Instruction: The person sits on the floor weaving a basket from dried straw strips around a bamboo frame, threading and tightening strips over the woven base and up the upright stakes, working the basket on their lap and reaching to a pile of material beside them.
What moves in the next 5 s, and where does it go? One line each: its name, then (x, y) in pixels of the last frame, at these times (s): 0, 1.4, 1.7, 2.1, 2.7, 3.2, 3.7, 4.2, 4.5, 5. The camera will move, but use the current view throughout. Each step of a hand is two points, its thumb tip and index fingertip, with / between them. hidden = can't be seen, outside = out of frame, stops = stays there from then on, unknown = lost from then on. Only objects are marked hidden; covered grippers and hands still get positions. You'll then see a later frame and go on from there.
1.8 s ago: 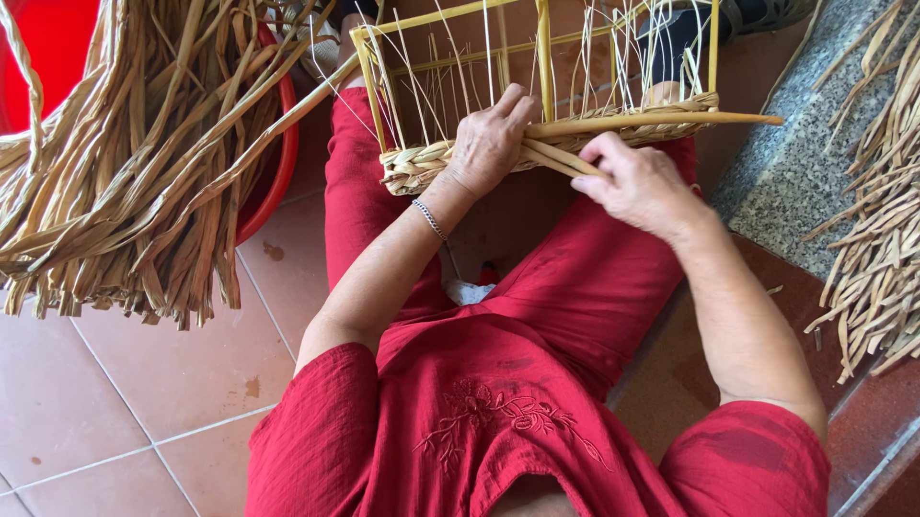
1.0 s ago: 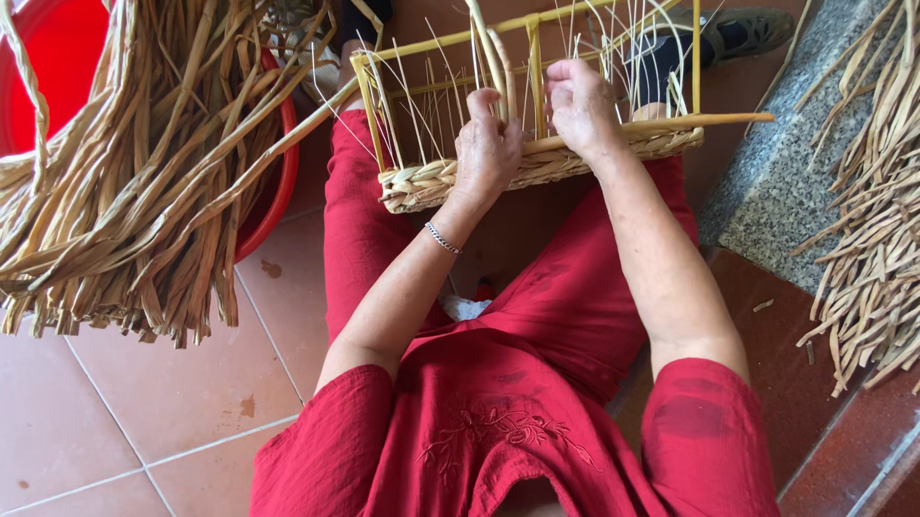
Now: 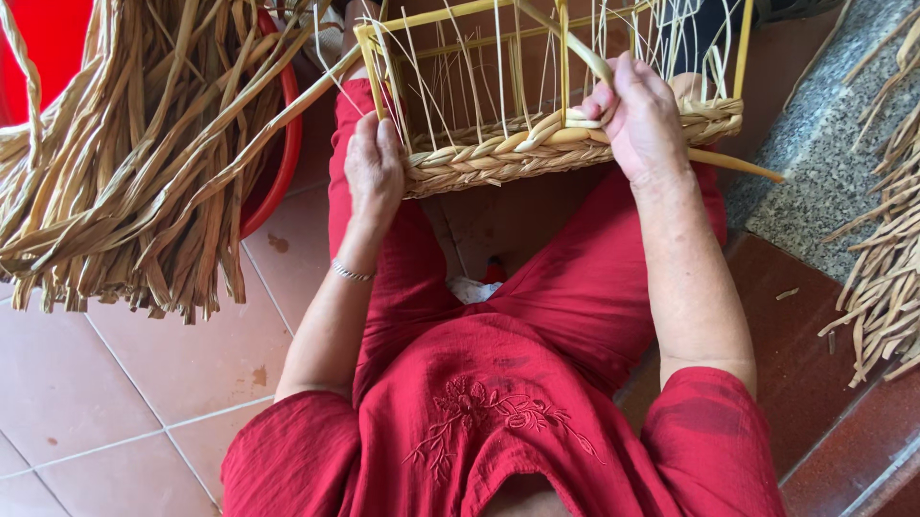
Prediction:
woven straw basket with yellow frame: (553, 89) (529, 113) (528, 113) (518, 111) (524, 112) (528, 122) (540, 134) stops
left hand: (383, 119)/(376, 109) (426, 114)/(428, 95) (537, 82)/(531, 76) (540, 32)/(530, 48) (492, 29)/(498, 11) (451, 35)/(449, 27) (516, 56)/(515, 56) (506, 58)/(485, 71) (445, 43)/(426, 59) (429, 38)/(424, 31)
right hand: (620, 58)/(599, 61) (685, 205)/(653, 211) (675, 235)/(659, 221) (621, 257)/(603, 250) (753, 224)/(761, 206) (646, 148)/(650, 128) (578, 70)/(579, 62) (585, 76)/(590, 82) (664, 89)/(673, 96) (627, 70)/(625, 63)

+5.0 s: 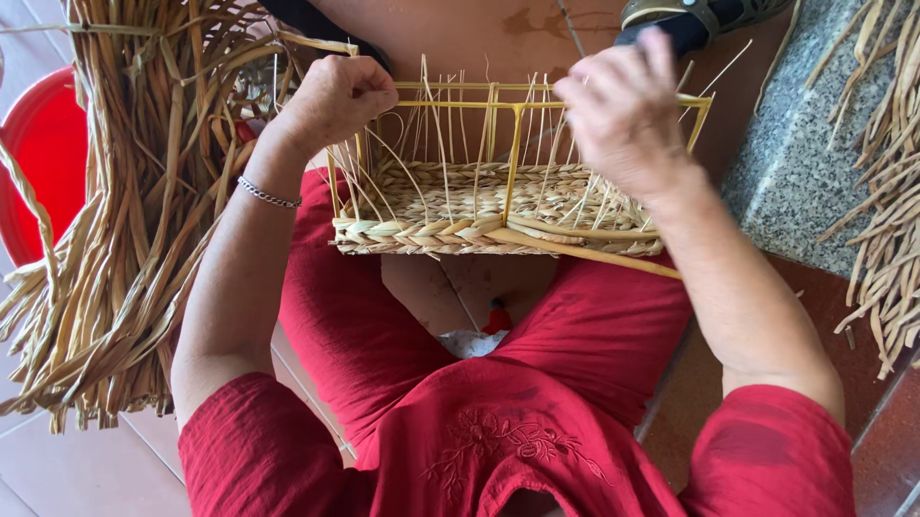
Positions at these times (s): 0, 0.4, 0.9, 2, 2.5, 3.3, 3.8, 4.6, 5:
woven straw basket with yellow frame: (510, 169) (515, 167) (494, 158) (512, 157) (505, 148) (502, 144) (503, 145) (497, 148) (495, 152)
left hand: (391, 99)/(386, 94) (394, 98)/(377, 91) (293, 91)/(290, 89) (434, 203)/(434, 195) (473, 204)/(502, 174) (507, 182)/(500, 164) (492, 185)/(500, 167) (530, 199)/(530, 175) (501, 209)/(503, 197)
right hand: (582, 98)/(579, 93) (623, 79)/(619, 102) (635, 132)/(650, 90) (544, 237)/(540, 231) (558, 242)/(563, 233) (529, 165)/(549, 124) (536, 202)/(539, 198) (549, 195)/(564, 193) (543, 201)/(568, 203)

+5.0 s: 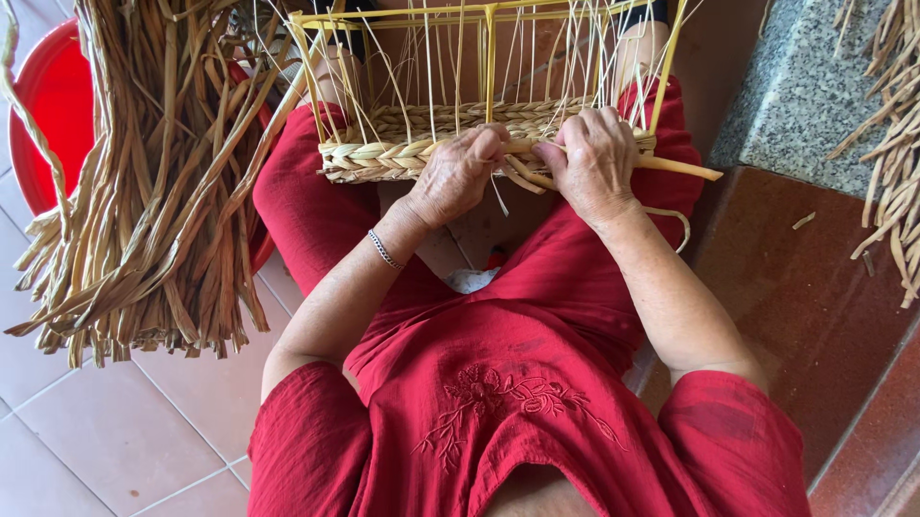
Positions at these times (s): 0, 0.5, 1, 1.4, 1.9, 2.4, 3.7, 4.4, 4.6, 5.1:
woven straw basket with yellow frame: (486, 95) (486, 92) (488, 94) (487, 92) (486, 92) (484, 92) (517, 67) (489, 48) (481, 89) (481, 89)
long dried straw strip: hidden hidden hidden hidden hidden hidden hidden (210, 100) (335, 46) (725, 171)
left hand: (497, 156)/(496, 142) (512, 124)/(508, 59) (516, 171)/(533, 154) (525, 137)/(517, 126) (535, 146)/(537, 129) (539, 155)/(539, 135) (212, 113)/(204, 107) (208, 120)/(211, 120) (348, 160)/(336, 123) (454, 206)/(447, 191)
right hand: (540, 149)/(566, 148) (541, 176)/(572, 165) (548, 166)/(550, 162) (565, 133)/(567, 128) (544, 161)/(542, 158) (570, 140)/(582, 131) (682, 136)/(683, 121) (531, 134)/(532, 131) (471, 142)/(444, 107) outside

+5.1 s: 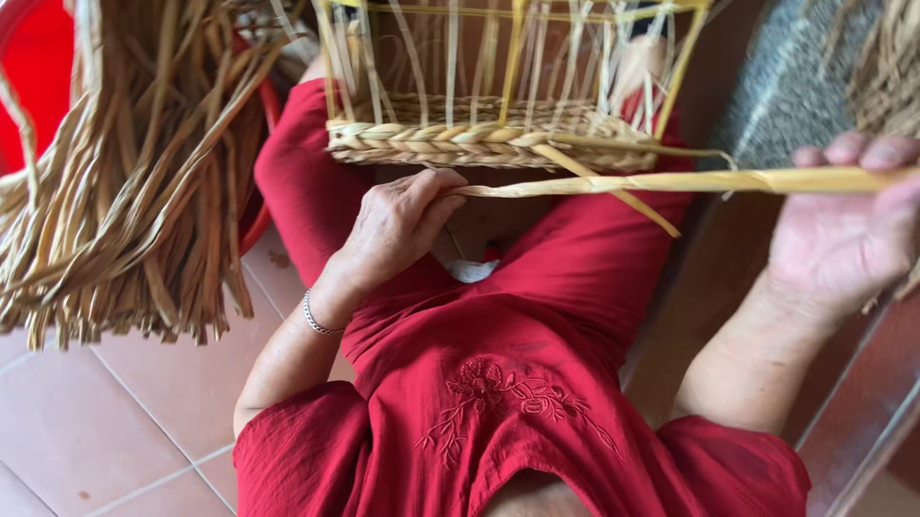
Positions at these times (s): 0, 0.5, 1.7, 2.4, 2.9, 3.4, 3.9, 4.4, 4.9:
woven straw basket with yellow frame: (503, 83) (503, 83) (489, 115) (488, 116) (490, 111) (491, 111) (487, 114) stops
long dried straw strip: (719, 181) (793, 295) (710, 199) (731, 186) (747, 190) (760, 191) (758, 194) (757, 200) (764, 208)
left hand: (460, 201)/(455, 185) (557, 244)/(572, 219) (498, 202)/(505, 192) (508, 146)/(535, 124) (527, 157)/(523, 141) (535, 151)/(532, 140) (521, 179)/(534, 167) (531, 142)/(527, 91) (532, 154)/(551, 141)
right hand: outside/(897, 165) (694, 265)/(700, 262) (524, 171)/(547, 171) (572, 199)/(583, 195) (565, 144)/(573, 127) (543, 170)/(546, 165) (562, 160)/(589, 157) (575, 181)/(595, 188) (597, 207)/(602, 206)

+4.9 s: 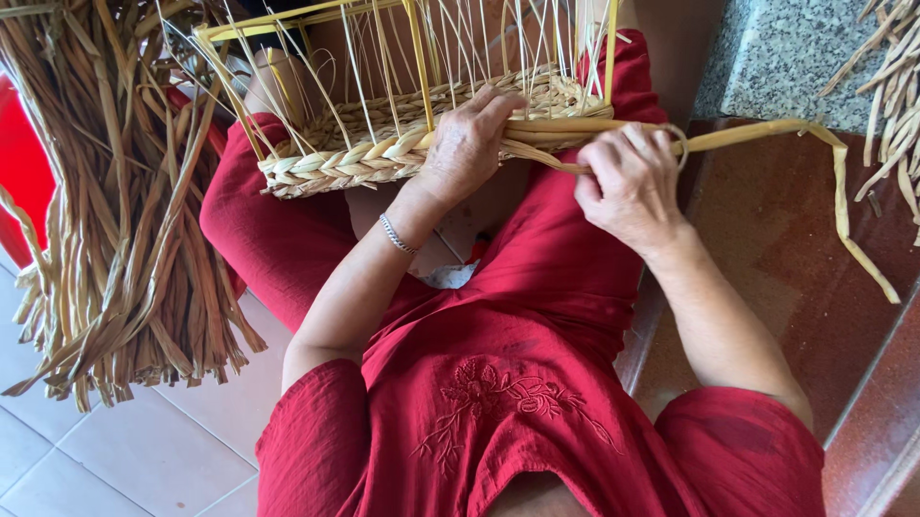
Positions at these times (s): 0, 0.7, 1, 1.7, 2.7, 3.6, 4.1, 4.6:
long dried straw strip: (783, 126) outside outside outside (779, 12) (844, 53) (845, 35) (848, 31)
left hand: (504, 118)/(520, 99) (514, 119)/(503, 104) (499, 109)/(492, 88) (512, 101)/(506, 87) (505, 136)/(511, 118) (521, 117)/(533, 103) (530, 111)/(523, 104) (519, 112)/(497, 81)
right hand: (587, 162)/(591, 160) (696, 98)/(695, 112) (528, 84)/(536, 66) (546, 131)/(545, 115) (541, 121)/(567, 113) (584, 212)/(598, 155) (599, 136)/(602, 131) (561, 105)/(563, 100)

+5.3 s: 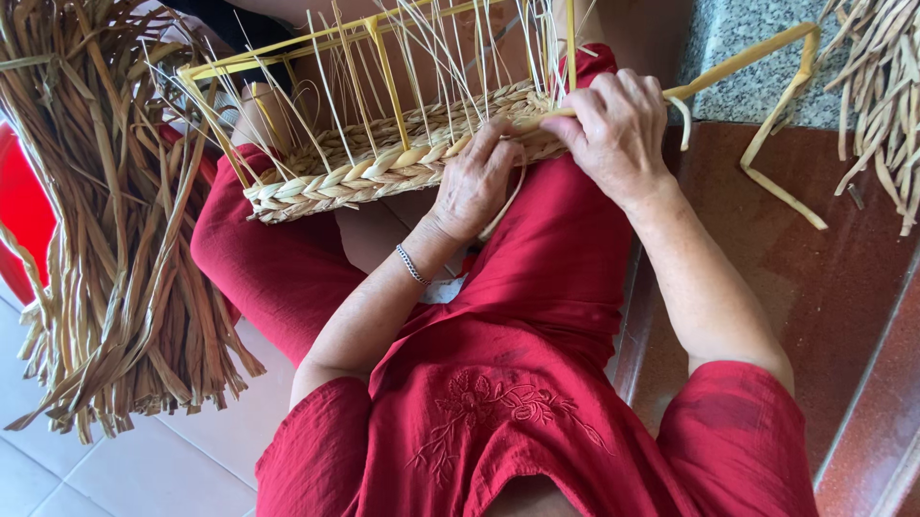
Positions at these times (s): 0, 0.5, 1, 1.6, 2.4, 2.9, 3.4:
long dried straw strip: (793, 34) (793, 55) (775, 121) (763, 120) (630, 27) (649, 120) (652, 132)
left hand: (512, 157)/(517, 150) (519, 164)/(524, 151) (515, 111)/(503, 106) (508, 138)/(532, 114) (520, 116)/(505, 89) (545, 141)/(553, 116) (533, 142)/(535, 135)
right hand: (545, 121)/(574, 109) (544, 123)/(578, 115) (571, 137)/(593, 139) (613, 161)/(623, 163) (544, 70)/(554, 43) (566, 135)/(561, 123) (555, 120)/(583, 108)

